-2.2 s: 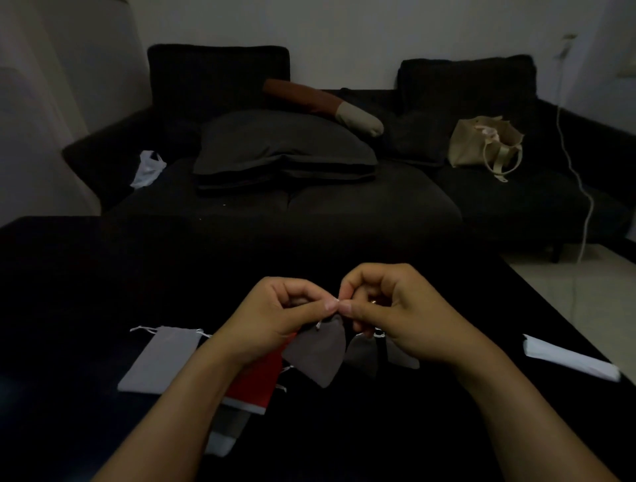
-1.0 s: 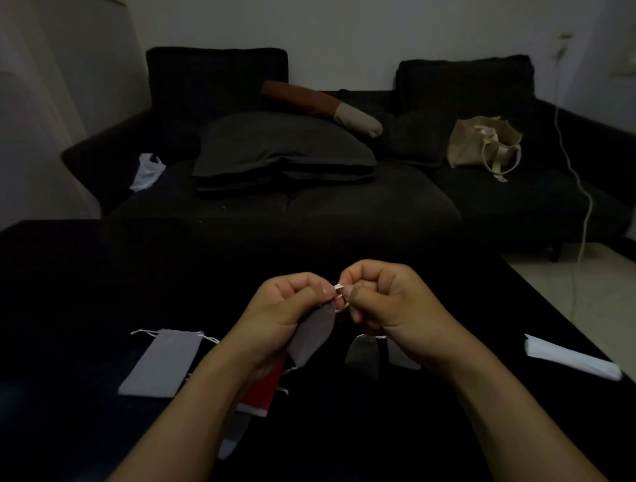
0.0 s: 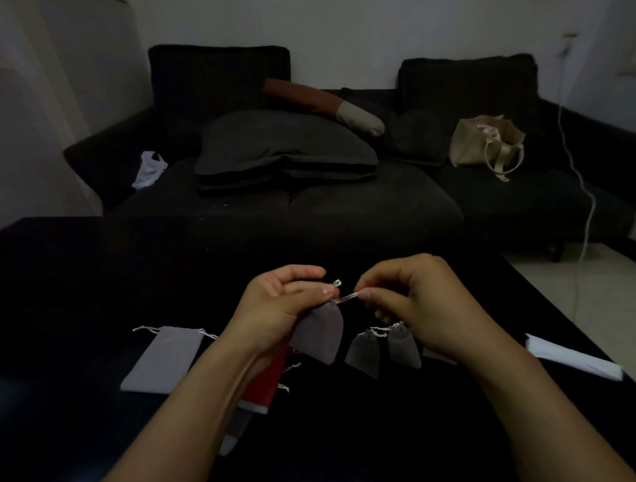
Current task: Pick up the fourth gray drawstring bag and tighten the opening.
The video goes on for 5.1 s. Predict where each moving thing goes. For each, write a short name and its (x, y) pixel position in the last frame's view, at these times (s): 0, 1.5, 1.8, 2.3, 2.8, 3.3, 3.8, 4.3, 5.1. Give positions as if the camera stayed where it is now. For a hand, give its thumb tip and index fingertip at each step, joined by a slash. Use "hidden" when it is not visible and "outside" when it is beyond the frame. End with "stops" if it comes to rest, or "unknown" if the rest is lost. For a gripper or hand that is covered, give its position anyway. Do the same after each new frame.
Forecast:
small dark gray drawstring bag: (319, 332) (342, 325) (337, 323) (350, 331) (352, 341) (356, 346) (361, 337) (350, 308) (357, 306)
left hand: (332, 292)/(327, 274) (340, 282)/(350, 281) (338, 280)/(346, 276) (340, 284)/(340, 273) (345, 298)/(355, 287) (352, 311)/(357, 303) (349, 303)/(351, 303) (331, 282)/(333, 290) (333, 282)/(338, 276)
right hand: (360, 294)/(355, 297) (347, 287)/(345, 287) (344, 287)/(338, 289) (348, 286)/(332, 295) (344, 279)/(345, 300) (344, 297)/(347, 306) (344, 285)/(340, 296) (355, 272)/(357, 286) (364, 272)/(362, 286)

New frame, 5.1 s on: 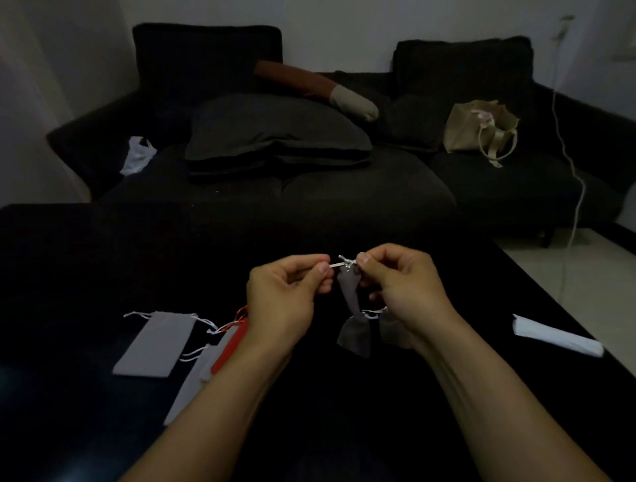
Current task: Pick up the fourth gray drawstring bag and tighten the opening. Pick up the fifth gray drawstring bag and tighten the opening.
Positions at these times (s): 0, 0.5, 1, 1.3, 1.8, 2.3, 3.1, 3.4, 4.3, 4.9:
small dark gray drawstring bag: (349, 288) (367, 309) (368, 302) stops
small dark gray drawstring bag: hidden (225, 399) (225, 401) (217, 404) (176, 320) (277, 283) (347, 278) (326, 269) (333, 278) (342, 325)
red drawstring bag: (227, 353) (227, 353) (227, 353) (222, 367) (240, 334) (262, 351) stops
left hand: (324, 265)/(329, 258) (292, 285)/(282, 275) (232, 399)/(230, 334) (223, 411)/(218, 345) (171, 303)/(187, 276) (272, 290)/(273, 250) (293, 265)/(305, 268) (272, 238)/(288, 251) (326, 251)/(330, 229) (343, 270)/(351, 292)
right hand: (355, 254)/(353, 268) (357, 285)/(373, 288) (270, 320)/(285, 295) (228, 404)/(228, 351) (248, 350)/(258, 353) (292, 257)/(289, 250) (373, 239)/(365, 251) (370, 241)/(363, 258) (345, 249)/(333, 247) (345, 258)/(336, 252)

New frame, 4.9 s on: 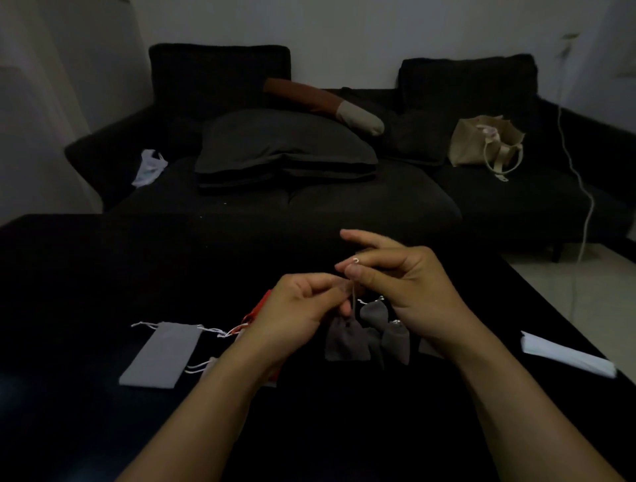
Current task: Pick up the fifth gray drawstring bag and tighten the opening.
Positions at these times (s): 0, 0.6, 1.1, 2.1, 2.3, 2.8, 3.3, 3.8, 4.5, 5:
small dark gray drawstring bag: (347, 340) (352, 339) (347, 333) (345, 330) (357, 322) (348, 285) (344, 289) (343, 303) (332, 311) (323, 317)
left hand: (347, 284)/(356, 306) (338, 277)/(353, 295) (332, 271)/(347, 288) (330, 285)/(333, 270) (333, 281)/(332, 265) (299, 245)/(310, 246) (313, 247)/(336, 254) (321, 295)/(334, 287) (334, 278)/(343, 295) (325, 265)/(346, 272)
right hand: (350, 272)/(341, 266) (351, 284)/(348, 269) (347, 279)/(345, 276) (336, 288)/(325, 278) (339, 283)/(329, 286) (374, 247)/(359, 254) (360, 242)/(370, 266) (350, 283)/(352, 295) (339, 294)/(344, 312) (344, 289)/(344, 290)

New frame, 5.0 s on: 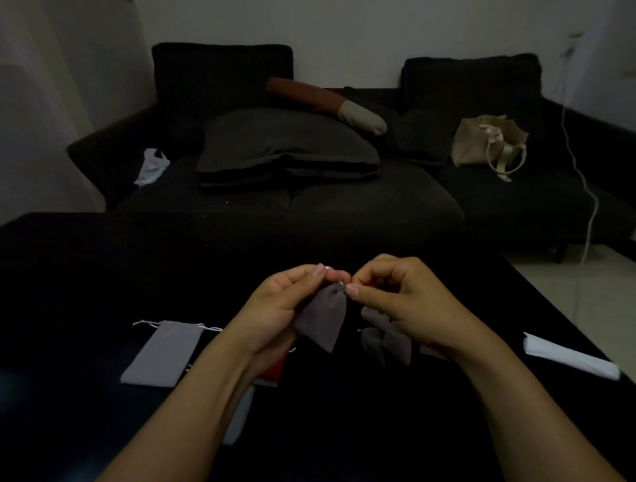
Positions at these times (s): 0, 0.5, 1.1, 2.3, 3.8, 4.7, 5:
small dark gray drawstring bag: (324, 317) (328, 313) (354, 319) (332, 269) (315, 343) (325, 331) (329, 344)
left hand: (326, 265)/(347, 272) (319, 267)/(339, 270) (324, 264)/(326, 274) (327, 280)/(324, 297) (339, 299)/(346, 302) (333, 288)/(340, 276) (343, 303)/(340, 284)
right hand: (345, 289)/(345, 290) (349, 290)/(346, 294) (355, 254)/(355, 272) (346, 275)/(349, 292) (343, 305)/(336, 299) (357, 283)/(348, 267) (347, 305)/(342, 298)

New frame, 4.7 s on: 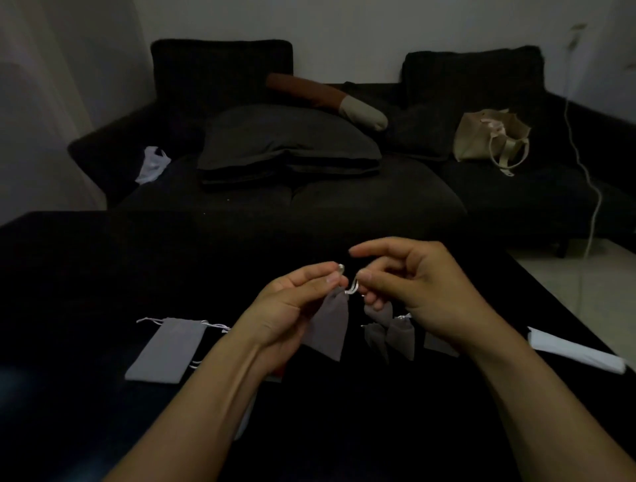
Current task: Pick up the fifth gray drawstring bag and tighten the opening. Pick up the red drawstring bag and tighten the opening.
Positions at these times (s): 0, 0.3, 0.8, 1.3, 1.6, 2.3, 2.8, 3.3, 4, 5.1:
small dark gray drawstring bag: (329, 326) (333, 339) (342, 334) (355, 313) (345, 318) (346, 332) (350, 331) (339, 309) (345, 295) (392, 302)
left hand: (337, 283)/(344, 271) (347, 298)/(343, 279) (348, 286)/(350, 263) (340, 268)/(350, 264) (341, 273)/(347, 266) (346, 287)/(351, 280) (352, 288)/(357, 274) (339, 262)/(347, 264) (314, 252)/(319, 254) (285, 348)/(267, 313)
right hand: (361, 278)/(352, 262) (351, 300)/(345, 293) (350, 281)/(347, 279) (354, 273)/(349, 270) (338, 276)/(332, 280) (341, 273)/(343, 296) (349, 276)/(350, 287) (348, 262)/(345, 269) (359, 251)/(358, 271) (297, 353)/(298, 327)

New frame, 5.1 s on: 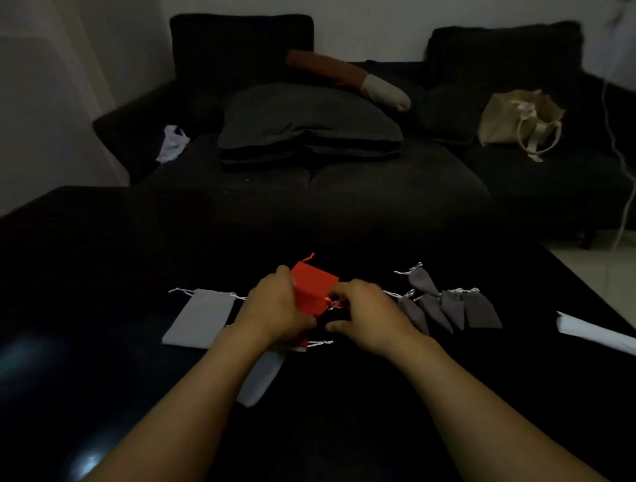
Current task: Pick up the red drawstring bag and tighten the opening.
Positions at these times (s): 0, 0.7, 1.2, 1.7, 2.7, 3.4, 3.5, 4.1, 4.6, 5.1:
red drawstring bag: (299, 339) (315, 280) (384, 244) (378, 231) (379, 268) (366, 303) (383, 298) (404, 296) (388, 292) (384, 304)
left hand: (313, 321)/(295, 287) (317, 254)/(315, 243) (326, 200)/(341, 228) (305, 189)/(316, 205) (351, 213)/(344, 196) (379, 238)/(387, 230) (382, 239)/(395, 233) (378, 236)/(387, 234) (381, 237)/(389, 236) (375, 252)/(380, 235)
right hand: (325, 327)/(325, 302) (353, 243)/(347, 261) (430, 204)/(429, 219) (436, 202)/(440, 219) (403, 216)/(402, 197) (385, 235)/(376, 223) (387, 233)/(380, 223) (389, 237)/(389, 233) (385, 260)/(386, 251) (380, 255)/(369, 247)

